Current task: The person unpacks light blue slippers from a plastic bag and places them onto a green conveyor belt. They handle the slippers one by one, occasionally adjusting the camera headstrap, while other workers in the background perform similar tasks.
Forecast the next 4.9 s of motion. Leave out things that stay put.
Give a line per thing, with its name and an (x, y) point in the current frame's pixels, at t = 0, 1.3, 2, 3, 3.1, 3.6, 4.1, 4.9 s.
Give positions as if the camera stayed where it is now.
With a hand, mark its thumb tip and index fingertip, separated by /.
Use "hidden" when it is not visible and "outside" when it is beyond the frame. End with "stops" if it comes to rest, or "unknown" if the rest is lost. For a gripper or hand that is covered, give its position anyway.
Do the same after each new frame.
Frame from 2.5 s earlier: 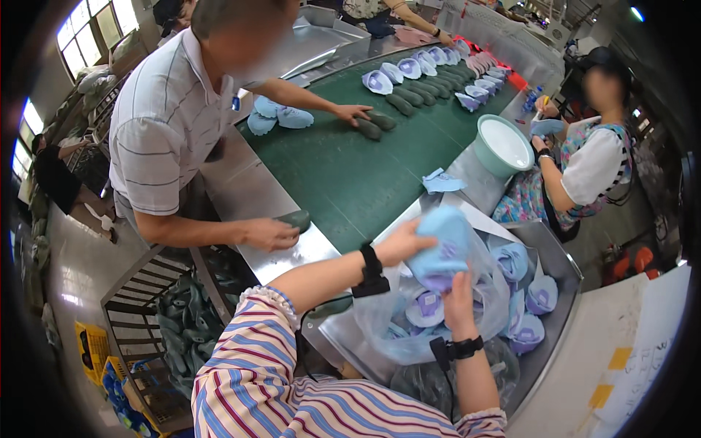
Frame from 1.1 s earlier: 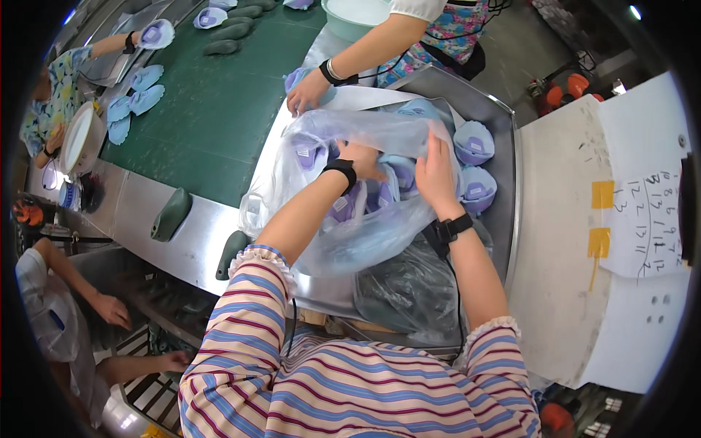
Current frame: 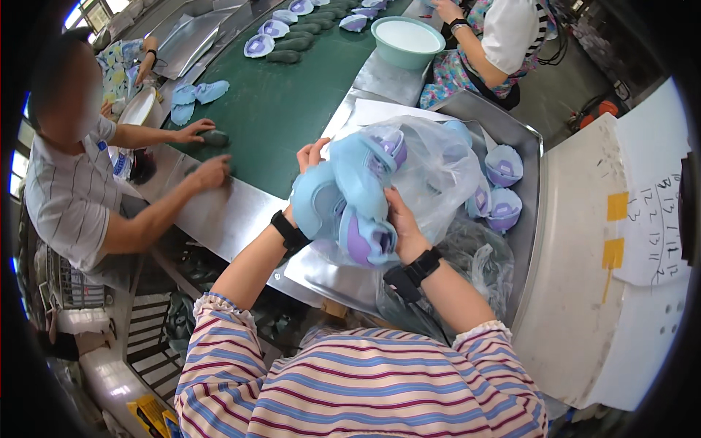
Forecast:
light blue slipper: (359, 175) (393, 111) (349, 123) (349, 123) (349, 123) (349, 123) hidden hidden
light blue slipper: (318, 203) (286, 174) (269, 157) (295, 154) (292, 130) (304, 138) hidden hidden
light blue slipper: (367, 235) hidden (384, 183) (379, 124) (387, 116) (382, 123) (378, 130) (378, 130)
left hand: (341, 171)/(334, 149) (271, 194)/(270, 172) (259, 168)/(262, 155) (283, 138)/(286, 124) (273, 135)/(279, 124) (291, 124)/(293, 123) (298, 116)/(299, 109) (330, 243)/(325, 213)
right hand: (386, 186)/(371, 183) (404, 133)/(414, 132) (386, 179)/(360, 144) (389, 109)/(401, 99) (401, 107)/(415, 97) (350, 137)/(359, 110) (397, 239)/(390, 232) (392, 224)/(392, 211)

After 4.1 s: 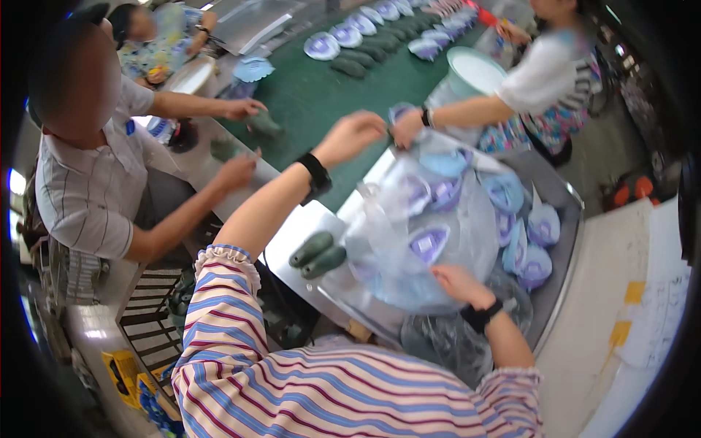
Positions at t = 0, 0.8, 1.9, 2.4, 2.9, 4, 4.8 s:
light blue slipper: hidden (372, 250) (399, 223) (383, 193) (249, 64) hidden hidden
light blue slipper: (428, 243) (423, 245) (425, 253) (480, 191) (474, 185) stops
light blue slipper: hidden hidden hidden (391, 290) (391, 290) (388, 230) (237, 62)
light blue slipper: hidden hidden hidden (433, 281) (433, 281) (462, 251) (501, 189)
left hand: (370, 138)/(371, 130) (368, 268)/(367, 236) (403, 209)/(411, 197) (374, 195)/(373, 174) (292, 82)/(283, 73) (366, 221)/(358, 213) (212, 87)/(201, 94)
right hand: (436, 278)/(430, 270) (432, 261)/(435, 248) (452, 242)/(441, 237) (507, 181)/(502, 178) (462, 245)/(461, 242) (473, 271)/(482, 253) (525, 224)/(536, 214)

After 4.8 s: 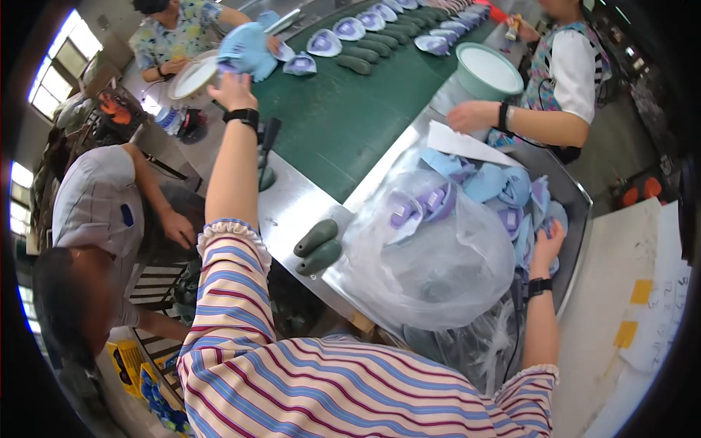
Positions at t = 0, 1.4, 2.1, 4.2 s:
clear plastic bag: (429, 252) (429, 252) (429, 252) (445, 296)
light blue slipper: (248, 51) (239, 92) (239, 92) hidden
light blue slipper: (402, 215) (344, 190) (361, 198) (230, 76)
light blue slipper: (436, 200) (433, 219) (468, 258) (390, 120)
left hand: (223, 76)/(211, 83) (380, 193)/(376, 185) (375, 181)/(389, 183) (382, 150)/(396, 129)
right hand: (536, 224)/(548, 214) (450, 231)/(448, 222) (507, 244)/(491, 234) (463, 328)/(470, 307)

